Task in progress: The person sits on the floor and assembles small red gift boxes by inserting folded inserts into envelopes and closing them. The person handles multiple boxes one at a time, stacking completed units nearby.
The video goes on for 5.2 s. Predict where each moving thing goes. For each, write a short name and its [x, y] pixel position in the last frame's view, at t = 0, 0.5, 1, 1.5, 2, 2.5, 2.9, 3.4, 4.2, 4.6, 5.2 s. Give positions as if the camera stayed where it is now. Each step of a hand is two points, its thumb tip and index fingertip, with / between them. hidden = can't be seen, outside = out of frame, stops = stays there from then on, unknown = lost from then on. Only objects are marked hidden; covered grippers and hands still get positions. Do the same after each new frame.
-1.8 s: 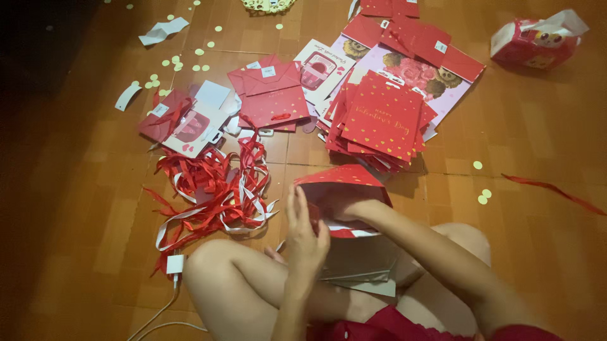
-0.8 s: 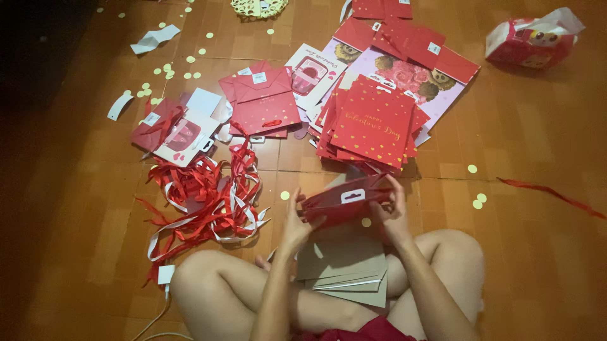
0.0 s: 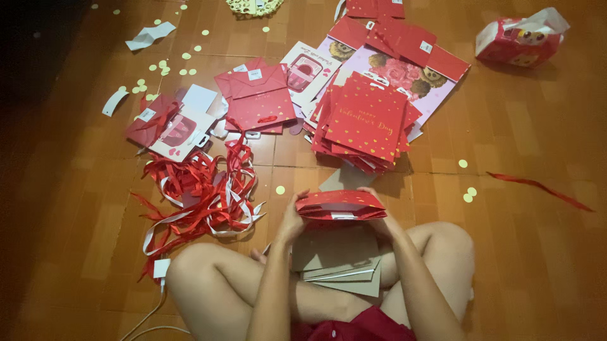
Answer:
red Valentine's gift bag with gold hearts: [340, 207] [330, 191] [329, 186] [331, 178] [330, 178] [339, 165] [362, 114] [366, 119] stops
stack of grey cardboard inserts: [338, 256] [338, 256] [338, 256] [338, 256] [338, 256] [338, 256] [343, 258] [347, 264] [329, 215] [327, 220] [316, 222]
left hand: [321, 212]/[310, 185] [314, 210]/[296, 188] [310, 200]/[304, 190] [312, 196]/[299, 186] [308, 191]/[305, 188] [336, 218]/[321, 195] [350, 242]/[329, 236] [355, 259]/[334, 247] [336, 220]/[329, 212] [336, 203]/[328, 203] [284, 146]/[281, 127]
right hand: [352, 204]/[353, 183] [348, 210]/[359, 207] [355, 193]/[352, 189] [356, 198]/[356, 190] [354, 197]/[352, 189] [378, 182]/[380, 179] [394, 140]/[411, 121] [368, 180]/[367, 167] [349, 218]/[346, 211] [351, 228]/[345, 221] [342, 239]/[334, 234]

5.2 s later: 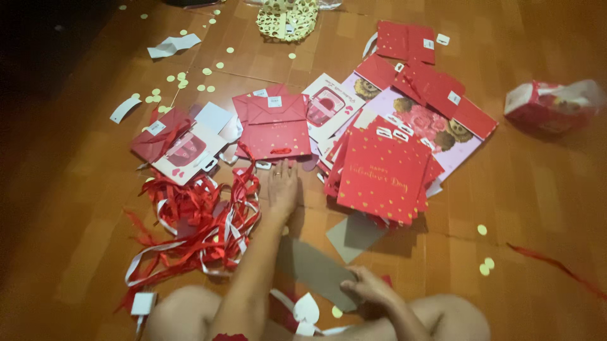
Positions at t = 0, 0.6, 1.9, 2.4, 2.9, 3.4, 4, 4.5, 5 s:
stack of grey cardboard inserts: [318, 272] [321, 178] [341, 178] [346, 305] stops
red Valentine's gift bag with ribbon handles: [275, 126] [280, 131] [270, 114] [292, 245] [304, 245] [289, 258] stops
red Valentine's gift bag with ribbon handles: [241, 106] [241, 106] [241, 106] [241, 106] [241, 106] [241, 106] [257, 97] [254, 97] [191, 135]
white gift bag with pink backpack print: [327, 107] [327, 107] [327, 107] [327, 107] [327, 107] [327, 107] [326, 108] [325, 106] [279, 166]
left hand: [293, 175]/[293, 156] [301, 178]/[295, 153] [273, 156]/[270, 124] [316, 253]/[319, 223] [362, 261]/[350, 229] [300, 178]/[292, 154] [299, 165]/[289, 141] [292, 151]/[285, 125] [222, 193]/[193, 161]
right hand: [340, 284]/[332, 277] [335, 212]/[337, 194] [353, 219]/[363, 203] [367, 233]/[362, 220] [352, 226]/[353, 211] [306, 174]/[310, 156] [318, 157]/[322, 136] [319, 140]/[320, 136] [336, 198]/[329, 194]

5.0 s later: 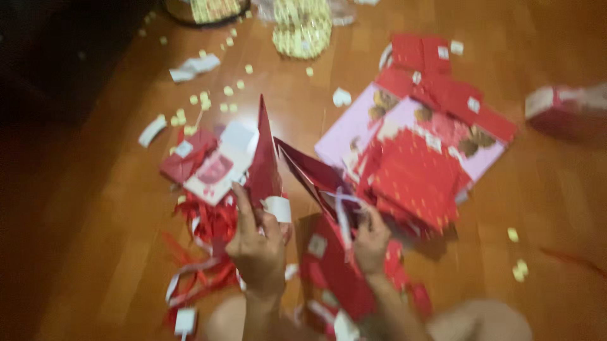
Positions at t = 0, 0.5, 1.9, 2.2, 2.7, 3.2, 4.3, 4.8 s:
red Valentine's gift bag with ribbon handles: [267, 170] [352, 258] [382, 265] [393, 280] [391, 282] [385, 295] [364, 282] [346, 304]
white gift bag with pink backpack print: [318, 185] [385, 271] [331, 222] stops
left hand: [262, 213]/[236, 184] [378, 249]/[360, 222] [378, 295]/[383, 279] [386, 317]/[395, 300] [396, 338]/[386, 311] [346, 275]/[352, 245] [384, 337]/[355, 264] [312, 289]/[322, 261]
right hand: [365, 211]/[357, 206] [398, 252]/[389, 244] [370, 248]/[365, 232] [367, 251]/[362, 234] [357, 255]/[353, 239] [353, 267]/[350, 253] [340, 283]/[338, 265] [409, 228]/[400, 219]

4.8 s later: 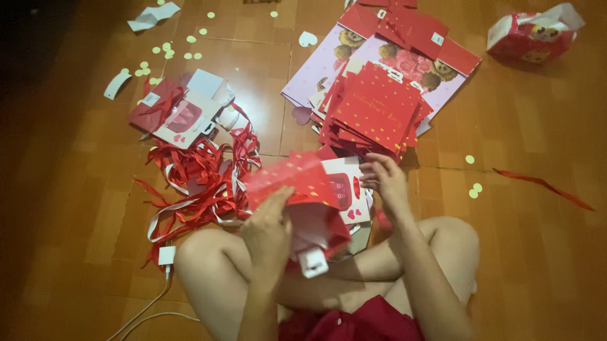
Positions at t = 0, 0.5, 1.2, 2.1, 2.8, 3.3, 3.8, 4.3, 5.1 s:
stack of grey cardboard inserts: [358, 239] [358, 239] hidden hidden [347, 238] [385, 216] stops
red Valentine's gift bag with ribbon handles: [299, 204] [294, 212] [328, 201] [317, 198] [314, 191] [320, 196] [320, 194] [317, 195] [309, 207]
single cardboard insert: hidden hidden hidden hidden hidden hidden [351, 229] [387, 157] [326, 182]
left hand: [281, 214]/[288, 187] [266, 214]/[274, 190] [309, 196]/[301, 168] [336, 240]/[333, 220] [342, 240]/[334, 212] [336, 235]/[330, 208] [334, 239]/[334, 214] [359, 214]/[356, 195] [322, 199]/[333, 185]
right hand: [375, 160]/[367, 154] [354, 226]/[355, 227] [341, 219]/[349, 205] [342, 226]/[340, 210] [354, 206]/[355, 210] [396, 182]/[398, 182] [355, 213]/[358, 215] [425, 183]/[427, 177] [334, 217]/[344, 193]

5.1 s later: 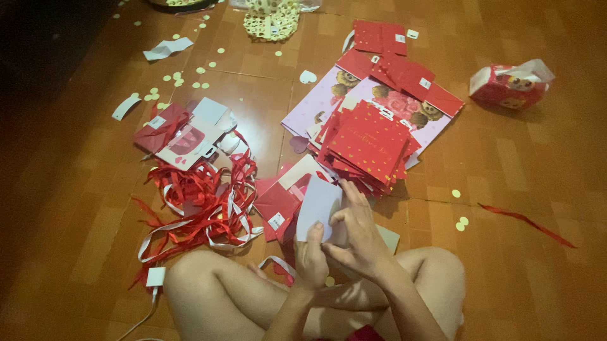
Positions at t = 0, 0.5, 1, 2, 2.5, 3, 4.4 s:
red Valentine's gift bag with ribbon handles: [302, 232] [317, 205] [295, 205] [299, 212] [329, 226] [343, 232] [358, 226]
single cardboard insert: [319, 208] [323, 191] [332, 211] [332, 195] [359, 199] [339, 237] [350, 227]
left hand: [315, 225]/[326, 212] [304, 226]/[290, 200] [304, 231]/[293, 211] [285, 198]/[256, 169] [324, 244]/[328, 237] [326, 262]/[325, 259] [327, 218]/[329, 206]
right hand: [325, 244]/[335, 220] [308, 235]/[335, 173] [320, 249]/[346, 192] [324, 231]/[345, 188] [354, 216]/[379, 176] [356, 254]/[345, 218] [356, 240]/[348, 213]

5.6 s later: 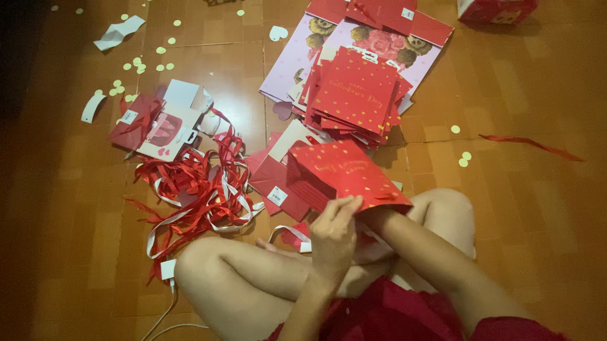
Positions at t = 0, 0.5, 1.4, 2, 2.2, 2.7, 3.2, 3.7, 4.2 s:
red Valentine's gift bag with ribbon handles: [346, 178] [340, 188] [339, 180] [337, 175] [342, 174] [332, 165] [330, 166] [324, 162] [322, 170]
left hand: [345, 211]/[355, 195] [297, 187]/[300, 174] [299, 175]/[303, 159] [295, 167]/[297, 146] [319, 165]/[299, 142] [333, 189]/[288, 151] [319, 180]/[288, 147] [315, 183]/[299, 168] [304, 190]/[281, 167]
right hand: [338, 210]/[331, 189] [329, 207]/[319, 191] [329, 179]/[327, 164] [321, 173]/[322, 162] [322, 170]/[323, 160] [351, 172]/[347, 133] [354, 171]/[361, 122] [335, 174]/[339, 155] [340, 177]/[340, 170]

